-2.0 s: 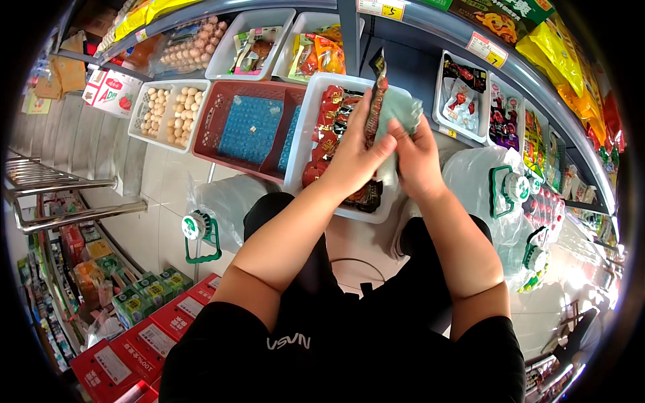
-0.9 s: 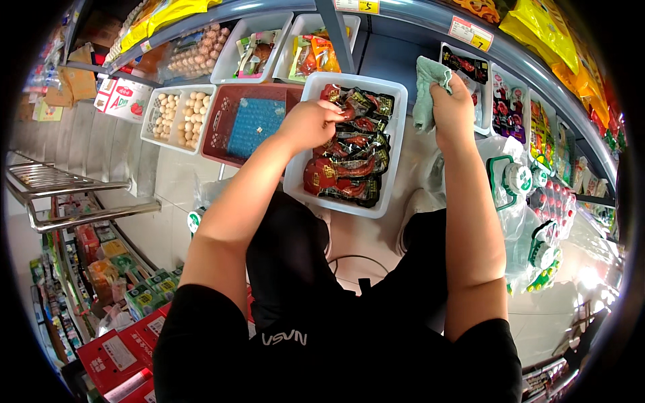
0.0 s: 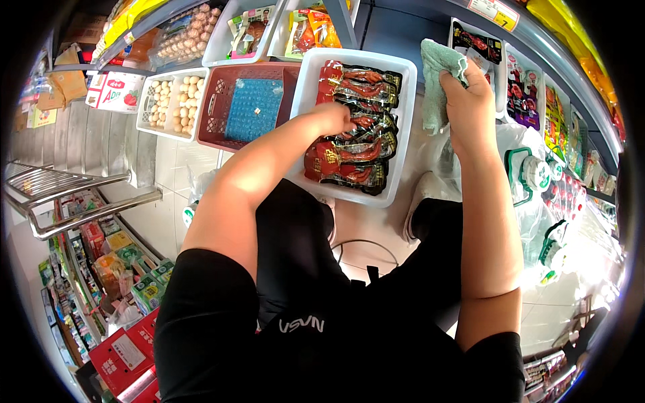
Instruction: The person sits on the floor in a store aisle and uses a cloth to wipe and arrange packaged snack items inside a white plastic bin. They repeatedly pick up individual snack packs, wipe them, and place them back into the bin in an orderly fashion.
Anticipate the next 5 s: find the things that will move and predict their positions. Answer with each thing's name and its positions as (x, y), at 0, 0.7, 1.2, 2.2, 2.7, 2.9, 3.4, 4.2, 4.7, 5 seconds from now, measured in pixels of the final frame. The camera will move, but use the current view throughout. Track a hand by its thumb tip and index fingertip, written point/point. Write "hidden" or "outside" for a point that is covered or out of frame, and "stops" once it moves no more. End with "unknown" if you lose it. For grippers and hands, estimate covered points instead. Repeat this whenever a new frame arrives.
light green cloth: (438, 81) (420, 77) (386, 91) (419, 80) (413, 102) (409, 103) (393, 99) (429, 82) (438, 92) (439, 92)
red and black snack pack: (361, 125) (363, 135) (369, 132) (354, 88) (372, 82) (369, 80) (356, 95) (337, 88) (394, 102) (403, 106)
left hand: (350, 132)/(344, 124) (352, 150)/(359, 134) (368, 158)/(380, 122) (364, 124)/(368, 86) (375, 121)/(360, 75) (386, 139)/(381, 81) (385, 145)/(366, 75) (329, 113)/(345, 71) (365, 155)/(403, 140) (377, 126)/(347, 78)
right hand: (444, 72)/(437, 55) (429, 79)/(416, 54) (408, 117)/(383, 104) (422, 76)/(417, 61) (396, 88)/(393, 82) (396, 89)/(396, 83) (386, 100)/(383, 83) (434, 75)/(423, 59) (424, 79)/(423, 71) (429, 72)/(429, 65)

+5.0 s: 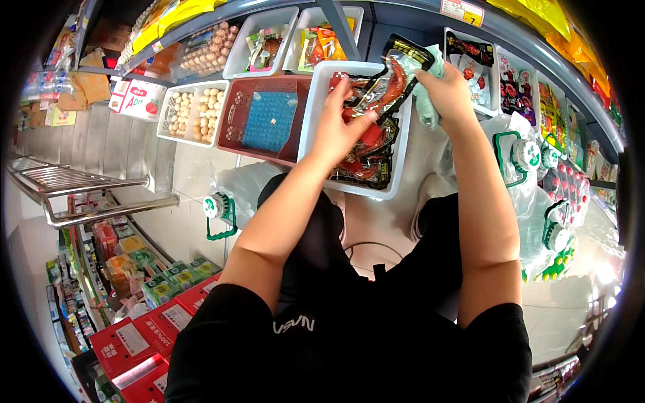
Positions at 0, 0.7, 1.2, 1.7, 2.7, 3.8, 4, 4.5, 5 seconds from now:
light green cloth: (428, 89) (420, 69) (419, 71) (419, 75) (370, 95) (385, 117) (384, 118) (361, 109) (355, 110)
red and black snack pack: (388, 91) (366, 101) (367, 96) (367, 96) hidden hidden hidden hidden hidden
red and black snack pack: hidden (365, 143) (370, 144) (369, 133) (372, 90) (371, 90) (371, 91) (353, 100) (347, 106)
left hand: (376, 120)/(351, 82) (351, 100)/(349, 98) (368, 134)/(357, 126) (364, 133)/(357, 131) (354, 91)/(368, 91) (365, 95)/(359, 80) (363, 94)/(358, 77) (339, 80)/(371, 85) (336, 84)/(357, 83)
right hand: (417, 72)/(418, 68) (422, 56)/(419, 56) (420, 57)/(416, 56) (418, 66)/(416, 63) (388, 108)/(364, 94) (387, 90)/(380, 87) (379, 106)/(376, 98) (379, 131)/(349, 109) (374, 129)/(345, 114)

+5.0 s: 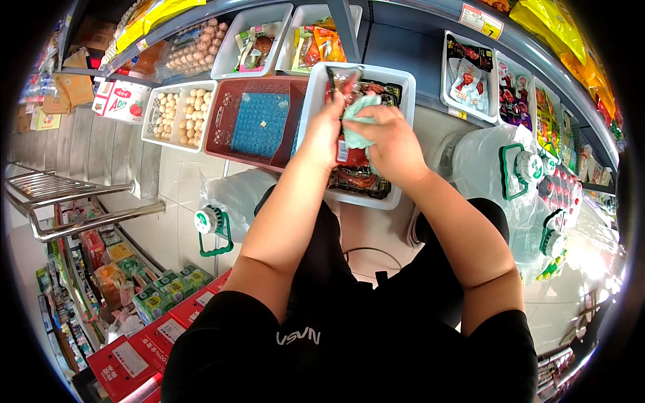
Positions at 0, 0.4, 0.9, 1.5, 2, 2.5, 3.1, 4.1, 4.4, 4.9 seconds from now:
light green cloth: (360, 119) (365, 184) (362, 189) (363, 212) (374, 184) (373, 123) (385, 99) (382, 118) (386, 91) (420, 91)
red and black snack pack: (349, 113) (351, 94) (366, 104) (358, 107) (358, 107) hidden hidden hidden hidden hidden
red and black snack pack: hidden hidden hidden (365, 137) (365, 138) (376, 123) (382, 117) (365, 97) (381, 122) (399, 132)
left hand: (338, 90)/(360, 88) (351, 107)/(358, 81) (353, 117)/(375, 101) (340, 147)/(352, 133) (339, 146)/(345, 136) (378, 150)/(379, 124) (379, 145)/(374, 113) (354, 95)/(368, 88) (353, 103)/(390, 118) (387, 119)/(396, 107)
right hand: (380, 140)/(349, 124) (386, 185)/(362, 187) (373, 189)/(358, 192) (379, 212)/(361, 218) (396, 190)/(371, 194) (398, 149)/(369, 139) (406, 124)/(382, 112) (387, 124)/(378, 94) (406, 123)/(377, 91) (410, 114)/(405, 86)

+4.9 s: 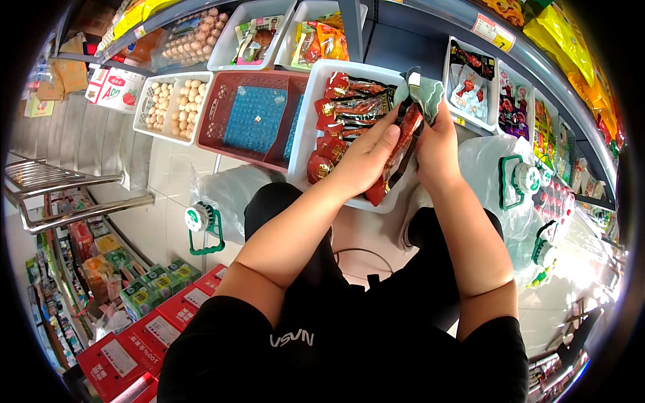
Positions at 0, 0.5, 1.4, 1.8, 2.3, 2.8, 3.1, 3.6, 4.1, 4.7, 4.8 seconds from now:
light green cloth: (425, 97) (425, 104) (435, 100) (428, 100) (427, 99) (428, 100) (428, 101) (434, 95) (378, 102) (414, 76) (417, 75)
red and black snack pack: (400, 136) (352, 111) (363, 107) (359, 104) (359, 104) (359, 104) (359, 104) hidden hidden hidden hidden
red and black snack pack: hidden hidden (363, 135) (363, 135) (366, 134) (365, 134) (363, 138) (361, 105) (374, 141) (383, 131) (381, 128)
left hand: (392, 123)/(400, 111) (356, 107)/(339, 107) (350, 109)/(349, 99) (345, 135)/(348, 130) (352, 133)/(355, 125) (348, 138)/(355, 126) (349, 142)/(354, 131) (346, 117)/(342, 107) (355, 107)/(371, 104) (386, 118)/(387, 108) (387, 123)/(384, 108)
right hand: (413, 119)/(411, 90) (430, 111)/(423, 91) (443, 104)/(436, 84) (435, 103)/(427, 82) (435, 103)/(426, 83) unknown

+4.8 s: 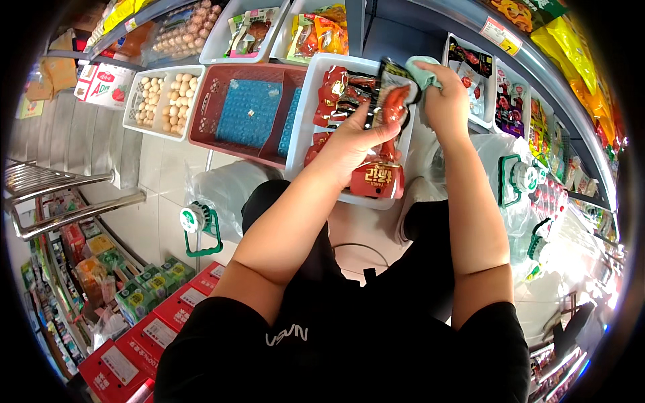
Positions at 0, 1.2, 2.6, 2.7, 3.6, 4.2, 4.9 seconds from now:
light green cloth: (421, 73) (445, 73) (440, 86) (436, 85) (424, 96) (395, 99) (411, 108)
red and black snack pack: (386, 126) (390, 135) (388, 103) (388, 103) (388, 103) hidden hidden
red and black snack pack: hidden hidden (351, 152) (349, 152) (378, 124) (392, 101) (379, 81)
left hand: (393, 121)/(387, 105) (380, 111)/(409, 120) (334, 140)/(337, 130) (331, 151)/(339, 133) (358, 109)/(365, 99) (341, 96)/(365, 89) (324, 89)/(352, 79)
right hand: (436, 88)/(419, 65) (453, 91)/(442, 66) (448, 91)/(441, 67) (444, 90)/(437, 66) (429, 103)/(421, 80) (407, 117)/(395, 102) (444, 82)/(413, 75)

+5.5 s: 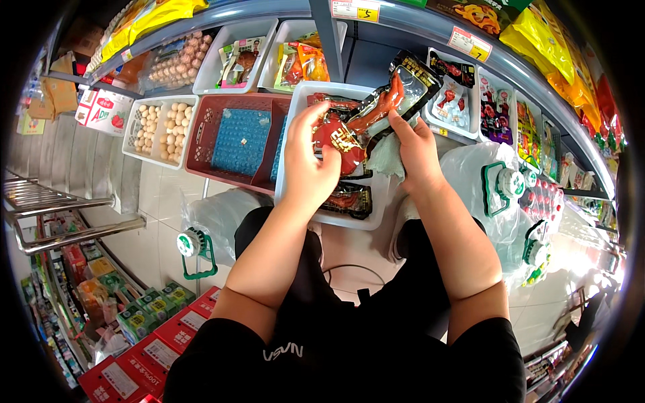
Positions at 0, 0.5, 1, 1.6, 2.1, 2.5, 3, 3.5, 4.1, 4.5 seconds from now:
light green cloth: (388, 153) (394, 147) (361, 117) (428, 103) (374, 109) (402, 125) (410, 130) (404, 129) (428, 111) (421, 112)
red and black snack pack: (375, 111) (381, 103) (354, 108) (346, 110) (349, 111) (345, 106) (375, 126) (371, 118) (335, 109) (348, 103)
left hand: (330, 142)/(331, 106) (352, 155)/(377, 120) (330, 130)/(341, 116) (316, 121)/(329, 106) (316, 123)/(332, 111) (316, 119)/(329, 105) (334, 155)/(363, 150) (354, 145)/(333, 98) (317, 131)/(320, 98) (331, 113)/(346, 89)
right hand: (393, 112)/(386, 109) (397, 108)/(389, 107) (374, 145)/(348, 124) (432, 103)/(433, 75) (391, 141)/(364, 124) (410, 112)/(400, 94) (406, 101)/(402, 101) (405, 102)/(402, 97) (433, 97)/(430, 94) (426, 98)/(421, 95)

